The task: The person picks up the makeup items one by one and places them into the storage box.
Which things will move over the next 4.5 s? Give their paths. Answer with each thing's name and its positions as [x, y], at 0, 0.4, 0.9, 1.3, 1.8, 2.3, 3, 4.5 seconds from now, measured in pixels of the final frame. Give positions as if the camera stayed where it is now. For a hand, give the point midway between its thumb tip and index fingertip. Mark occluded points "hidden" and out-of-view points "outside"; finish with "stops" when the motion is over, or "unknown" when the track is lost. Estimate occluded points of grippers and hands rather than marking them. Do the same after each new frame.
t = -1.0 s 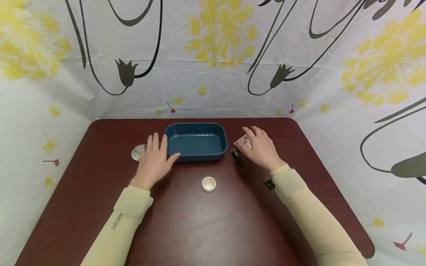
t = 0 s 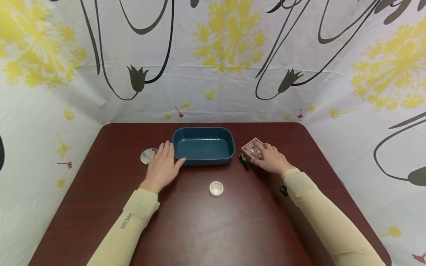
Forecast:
square pink eyeshadow palette: [255, 150] [255, 150] [255, 150] [255, 151] [257, 137] [244, 132] [229, 130] [211, 142]
right hand: [257, 151] [257, 152] [258, 151] [259, 149] [262, 136] [250, 129] [235, 128] [216, 142]

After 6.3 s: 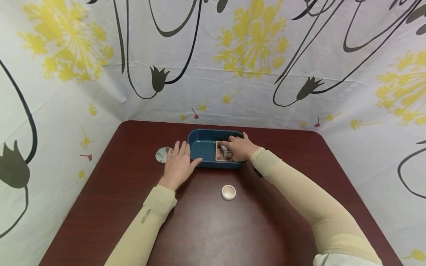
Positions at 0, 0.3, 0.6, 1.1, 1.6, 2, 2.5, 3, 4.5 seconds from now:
right hand: [227, 151] [227, 151] [228, 152] [228, 145] [236, 142] [247, 147] [255, 155] [261, 162] [264, 170]

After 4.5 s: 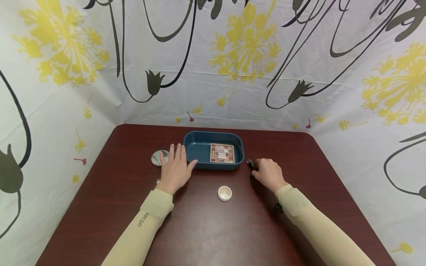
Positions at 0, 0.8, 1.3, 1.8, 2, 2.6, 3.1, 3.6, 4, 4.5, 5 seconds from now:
black lipstick tube: [254, 167] [256, 162] [255, 156] [245, 151] [241, 150] [234, 151] [228, 153] [224, 159] [223, 161] [225, 161] hidden
right hand: [258, 170] [262, 164] [261, 157] [250, 153] [246, 152] [240, 152] [232, 154] [230, 159] stops

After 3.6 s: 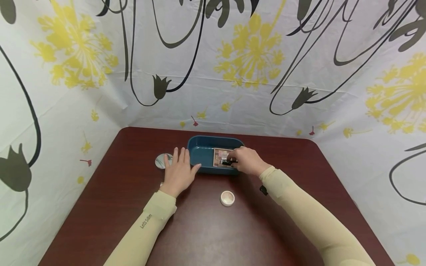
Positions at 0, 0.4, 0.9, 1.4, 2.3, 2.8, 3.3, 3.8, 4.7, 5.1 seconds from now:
right hand: [233, 163] [233, 165] [235, 167] [235, 166] [236, 166] [233, 164] [231, 158] [232, 160] [232, 177] [231, 184]

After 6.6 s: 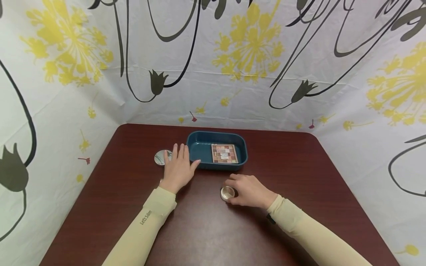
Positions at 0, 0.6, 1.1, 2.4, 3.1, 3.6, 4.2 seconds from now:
small round white makeup jar: [228, 194] [226, 190] [224, 181] [210, 150] [206, 152] [207, 151] [208, 148]
right hand: [230, 195] [229, 192] [226, 181] [212, 150] [207, 152] [208, 151] [209, 148]

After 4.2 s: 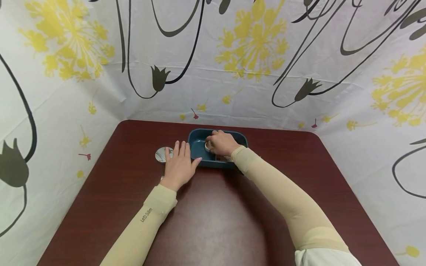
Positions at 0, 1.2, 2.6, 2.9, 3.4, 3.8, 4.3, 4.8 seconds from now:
right hand: [211, 146] [213, 144] [218, 144] [218, 147] [219, 150] [222, 150] [228, 150] [237, 147]

